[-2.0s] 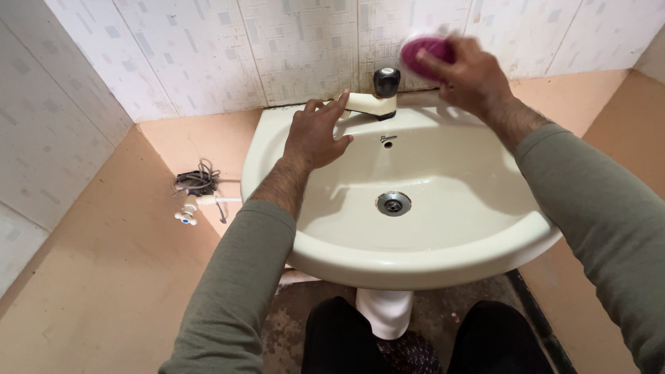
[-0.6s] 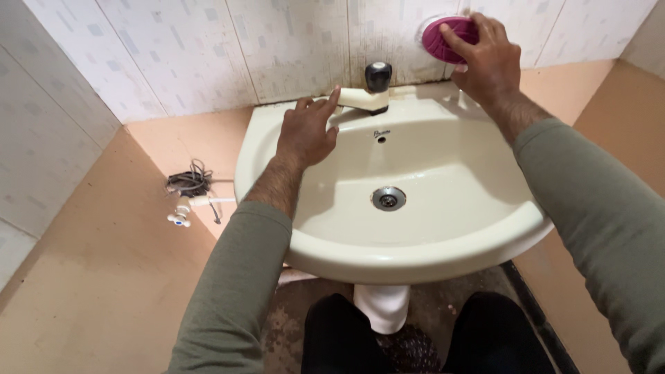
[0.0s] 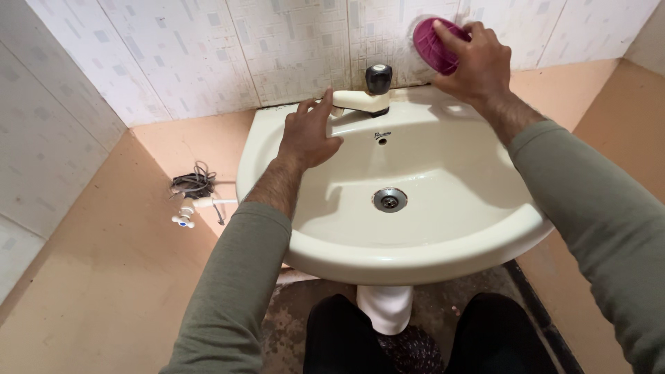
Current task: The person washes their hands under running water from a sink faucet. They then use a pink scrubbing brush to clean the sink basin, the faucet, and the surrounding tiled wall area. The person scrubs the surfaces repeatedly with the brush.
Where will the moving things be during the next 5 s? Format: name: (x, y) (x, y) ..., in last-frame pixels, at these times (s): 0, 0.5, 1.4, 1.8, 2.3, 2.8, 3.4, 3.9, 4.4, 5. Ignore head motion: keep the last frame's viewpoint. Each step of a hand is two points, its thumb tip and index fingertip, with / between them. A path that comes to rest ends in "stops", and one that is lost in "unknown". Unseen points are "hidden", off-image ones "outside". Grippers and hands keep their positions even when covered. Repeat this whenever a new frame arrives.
pink scrubbing brush: (441, 46) (447, 86) (434, 75) (441, 72) (436, 77) (426, 78) (448, 85) (467, 78) (465, 78) (436, 89)
right hand: (433, 77)/(436, 29) (433, 102)/(441, 76) (442, 88)/(422, 83) (452, 92)/(429, 78) (444, 97)/(425, 83) (446, 93)/(419, 83) (428, 101)/(440, 82) (449, 93)/(471, 75) (445, 91)/(466, 78) (432, 104)/(440, 84)

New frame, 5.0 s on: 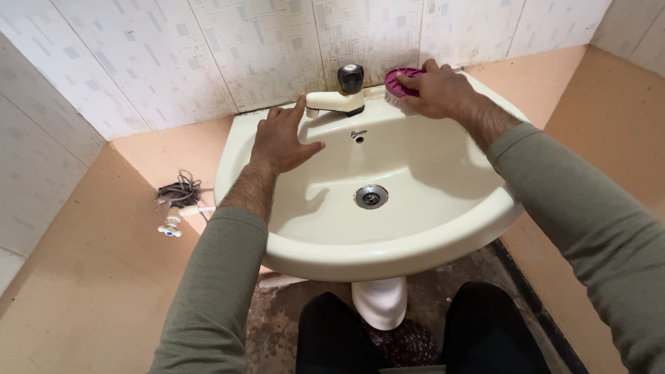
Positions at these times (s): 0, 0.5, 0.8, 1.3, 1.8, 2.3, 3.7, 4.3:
pink scrubbing brush: (408, 85) (433, 82) (443, 74) (417, 84) (387, 98) (400, 97) (383, 104) (357, 118)
left hand: (321, 149)/(302, 95) (321, 149)/(303, 95) (321, 149)/(302, 95) (321, 150)/(302, 95) (319, 147)/(301, 98) (311, 146)/(301, 96) (312, 139)/(308, 88) (306, 132)/(308, 90)
right hand: (406, 100)/(413, 80) (433, 85)/(439, 77) (430, 88)/(443, 82) (408, 99)/(415, 82) (385, 111)/(389, 94) (399, 105)/(400, 91) (389, 128)/(378, 104) (371, 136)/(355, 114)

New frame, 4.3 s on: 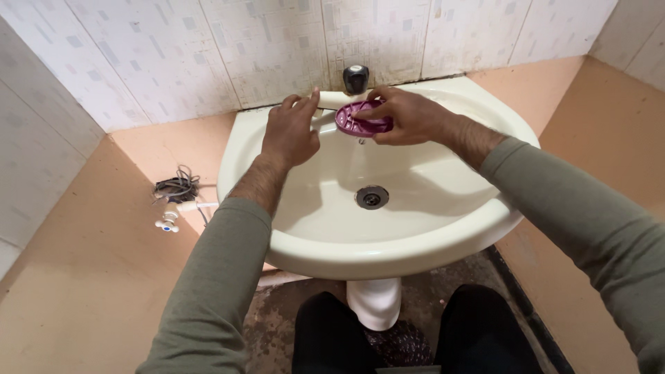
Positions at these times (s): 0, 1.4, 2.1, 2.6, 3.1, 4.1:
pink scrubbing brush: (364, 118) (370, 124) (381, 112) (364, 141) (366, 160) (374, 175)
right hand: (377, 137)/(361, 114) (384, 148)/(366, 121) (385, 132)/(368, 123) (380, 161)/(356, 156) (372, 163)/(358, 170) (386, 171)/(362, 180)

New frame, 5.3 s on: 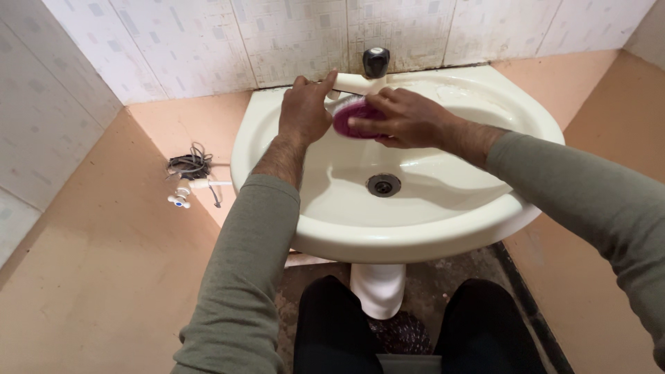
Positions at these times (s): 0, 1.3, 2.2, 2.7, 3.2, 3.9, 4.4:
pink scrubbing brush: (359, 118) (368, 163) (396, 125) (401, 137) (399, 130) (402, 138) (424, 72)
left hand: (319, 108)/(335, 70) (318, 105)/(335, 69) (315, 108)/(336, 71) (315, 109)/(336, 72) (320, 109)/(336, 69) (321, 110)/(332, 67) (349, 97)/(349, 72)
right hand: (377, 140)/(352, 130) (387, 151)/(353, 163) (418, 138)/(390, 141) (418, 144)/(391, 144) (421, 143)/(391, 146) (418, 153)/(391, 148) (429, 100)/(416, 65)

